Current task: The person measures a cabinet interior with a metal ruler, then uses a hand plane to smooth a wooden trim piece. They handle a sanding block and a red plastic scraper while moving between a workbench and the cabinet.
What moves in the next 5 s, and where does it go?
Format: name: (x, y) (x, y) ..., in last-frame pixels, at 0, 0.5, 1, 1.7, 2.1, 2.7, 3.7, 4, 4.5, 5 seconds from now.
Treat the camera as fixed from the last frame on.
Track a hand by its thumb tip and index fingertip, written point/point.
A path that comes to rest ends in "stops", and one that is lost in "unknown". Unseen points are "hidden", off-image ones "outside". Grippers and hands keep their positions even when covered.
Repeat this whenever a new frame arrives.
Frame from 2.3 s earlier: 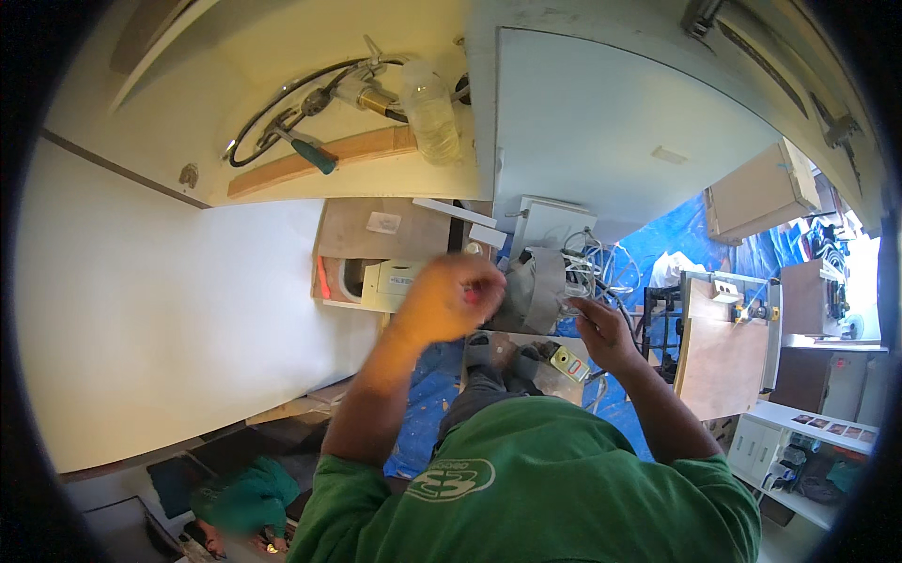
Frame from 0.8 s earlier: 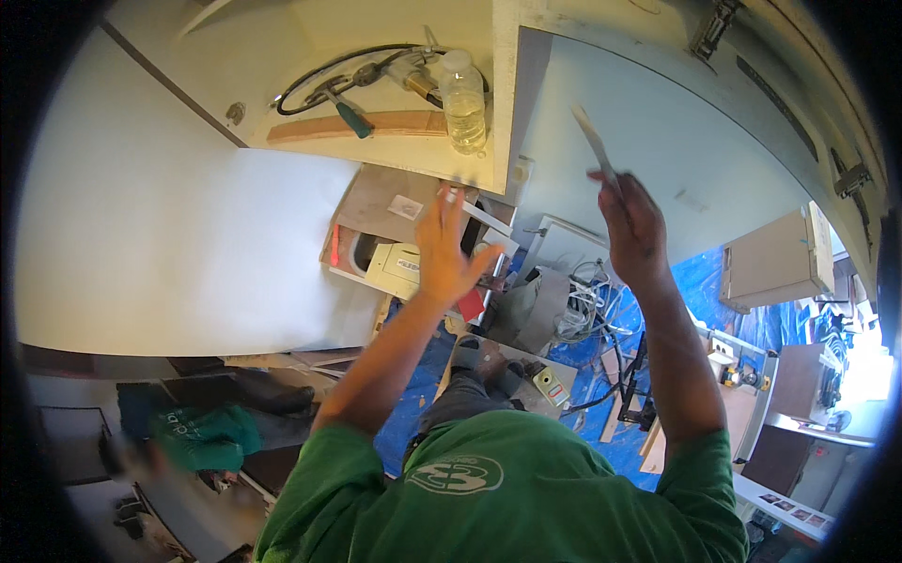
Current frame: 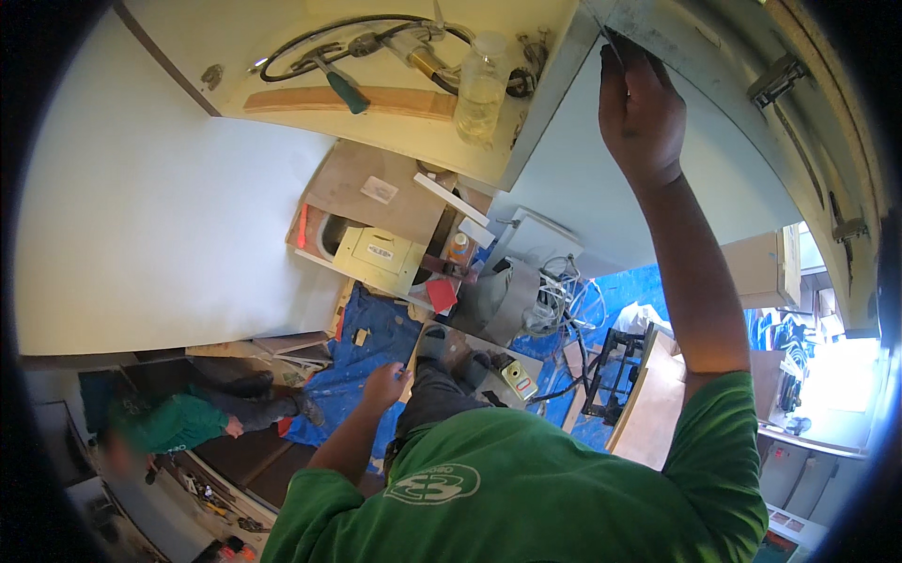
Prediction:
metal ruler: (612, 45) (556, 170) (584, 66) (570, 139) (551, 124) (570, 104) (542, 146) (543, 146) (545, 148) (538, 134)
left hand: (409, 374)/(400, 366) (412, 361)/(404, 353) (405, 372)/(395, 365) (406, 374)/(398, 366) (405, 378)/(395, 373) (410, 376)/(401, 368) (402, 375)/(397, 368) (406, 372)/(401, 365) (422, 360)/(414, 353) (457, 317)/(452, 305)
right hand: (609, 62)/(608, 34) (583, 163)/(568, 140) (611, 81)/(607, 55) (587, 158)/(589, 142) (557, 140)/(571, 116) (599, 95)/(594, 110) (551, 114)/(556, 118) (578, 154)/(551, 162) (551, 146)/(552, 134) (576, 184)/(581, 160)

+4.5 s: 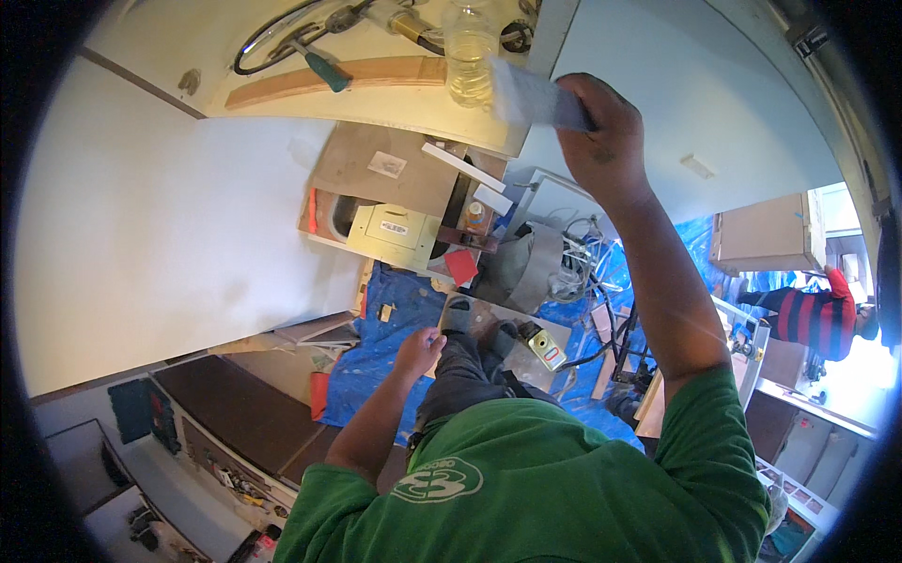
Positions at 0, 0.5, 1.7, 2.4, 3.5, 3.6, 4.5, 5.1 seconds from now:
metal ruler: (552, 106) (541, 90) (548, 36) (520, 88) (486, 180) (489, 181) (592, 294) (607, 278)
left hand: (444, 339)/(436, 331) (475, 295)/(469, 282) (511, 17)/(524, 53) (505, 73)/(505, 123) (484, 173)/(491, 200) (483, 174)/(491, 200) (531, 149)/(490, 49) (548, 11)/outside
right hand: (560, 104)/(559, 89) (592, 146)/(597, 118) (613, 107)/(631, 78) (588, 134)/(601, 107) (536, 201)/(550, 188) (537, 202)/(550, 188) (598, 330)/(601, 332) (592, 316)/(586, 320)

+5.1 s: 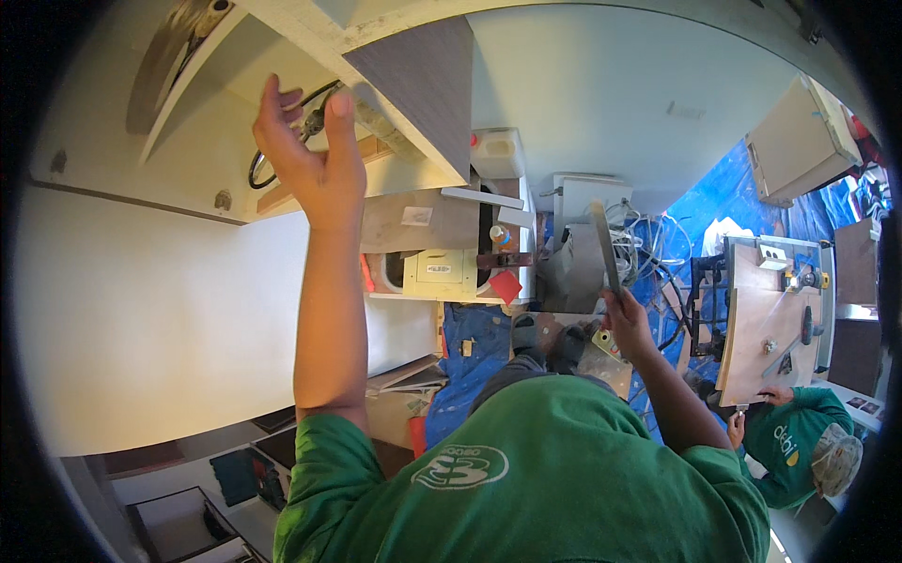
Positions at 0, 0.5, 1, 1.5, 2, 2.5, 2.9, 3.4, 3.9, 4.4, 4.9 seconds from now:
metal ruler: (609, 256) (483, 239) (467, 221) (439, 221) (444, 225) (442, 207) (440, 203) (645, 310) (583, 261) (409, 92) (480, 188)
left hand: (365, 101)/(288, 84) (356, 158)/(324, 142) (356, 143)/(328, 122) (365, 144)/(338, 124) unknown
right hand: (604, 297)/(602, 302) (480, 215)/(472, 221) (463, 201)/(457, 208) (435, 196)/(428, 208) (439, 192)/(434, 199) (434, 177)/(430, 181) (433, 184)/(426, 184) (638, 297)/(628, 315) (574, 287)/(575, 290) (442, 120)/(463, 97) (490, 195)/(498, 174)

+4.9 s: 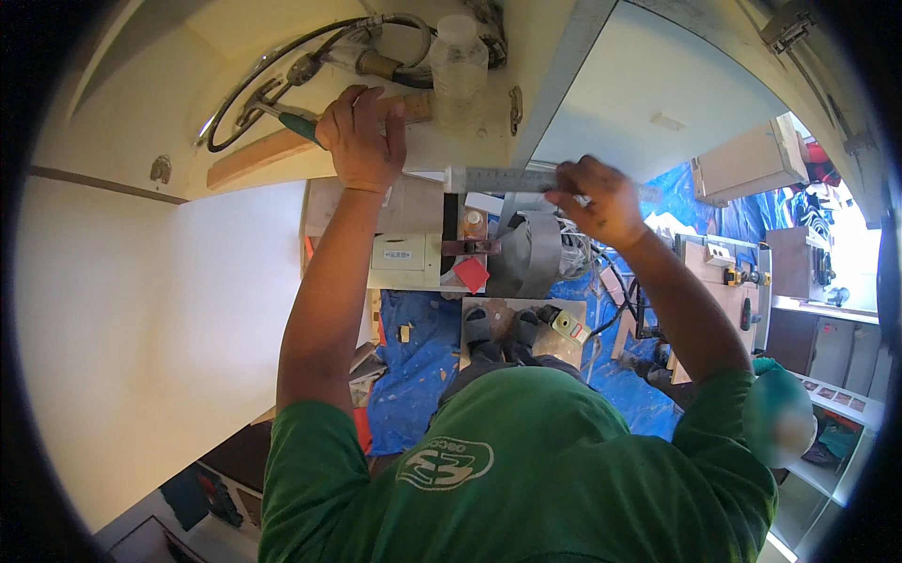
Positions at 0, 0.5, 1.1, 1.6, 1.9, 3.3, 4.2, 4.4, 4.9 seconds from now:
metal ruler: (543, 182) (557, 192) (596, 314) (629, 315) (621, 317) (639, 308) (628, 300) (619, 303) (602, 299)
left hand: (398, 109)/(379, 89) (398, 110)/(380, 89) (544, 172)/(531, 99) (582, 120)/outside (577, 116)/(601, 79) (542, 141)/(480, 93) (530, 182)/(510, 188) (533, 274)/(520, 262) (559, 357)/(562, 349)
right hand: (554, 192)/(565, 171) (555, 202)/(564, 184) (604, 343)/(614, 346) (628, 337)/(638, 345) (623, 336)/(635, 346) (639, 330)/(646, 333) (629, 327)/(633, 328) (625, 326)/(630, 329) (611, 324)/(615, 323)

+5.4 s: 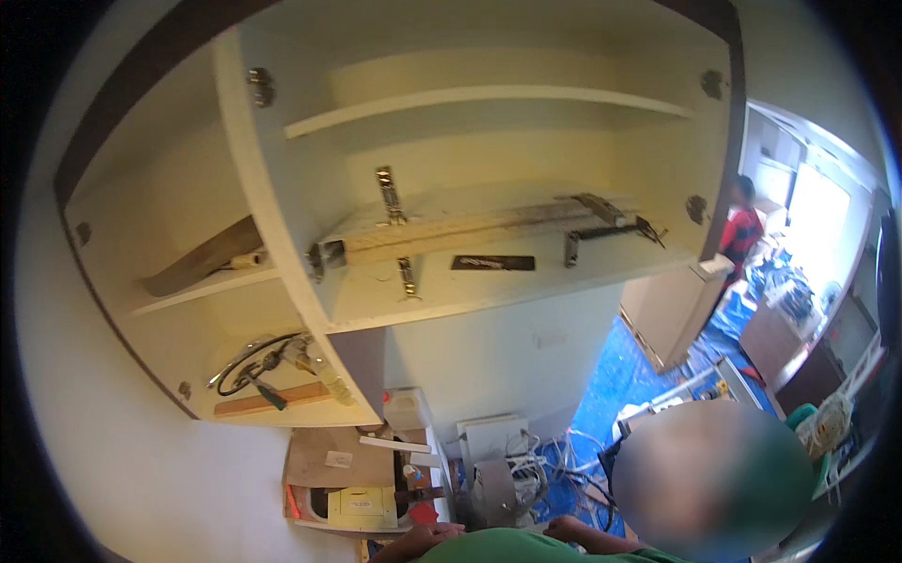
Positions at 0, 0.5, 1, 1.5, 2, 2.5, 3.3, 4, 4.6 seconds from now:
metal ruler: hidden hidden hidden hidden (484, 509) (398, 394) (443, 495) (407, 510) (369, 516)
left hand: (456, 531)/(464, 531) (422, 521)/(427, 536) outside outside outside outside outside (471, 535)/(473, 534) (393, 520)/(398, 526)
right hand: (543, 534)/(549, 532) (505, 498)/(511, 496) (480, 497)/(487, 494) (476, 499)/(481, 496) (507, 511)/(510, 509) (424, 406)/(421, 401) (474, 506)/(470, 503) (430, 518)/(429, 523) (487, 516)/(489, 512)

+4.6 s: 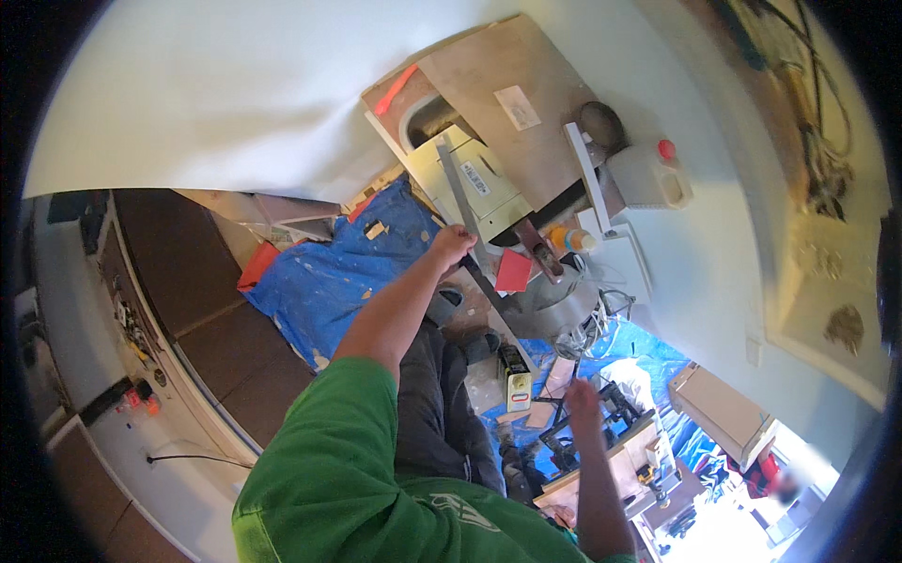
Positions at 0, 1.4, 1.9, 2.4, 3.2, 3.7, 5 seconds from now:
paint-spattered wooden stool: (479, 331) (479, 331) (479, 331) (479, 331) (479, 331) (479, 331) (449, 350)
left hand: (478, 236)/(472, 245) (424, 108)/(419, 96) (427, 106)/(419, 94) (430, 103)/(423, 90) (437, 104)/(434, 90) (439, 106)/(437, 85) (461, 279)/(468, 262)
right hand: (566, 393)/(568, 383) (499, 399)/(499, 399) (507, 378)/(507, 378) (518, 359)/(516, 356) (381, 461)/(378, 459) (380, 420)/(381, 422) (404, 355)/(404, 350)

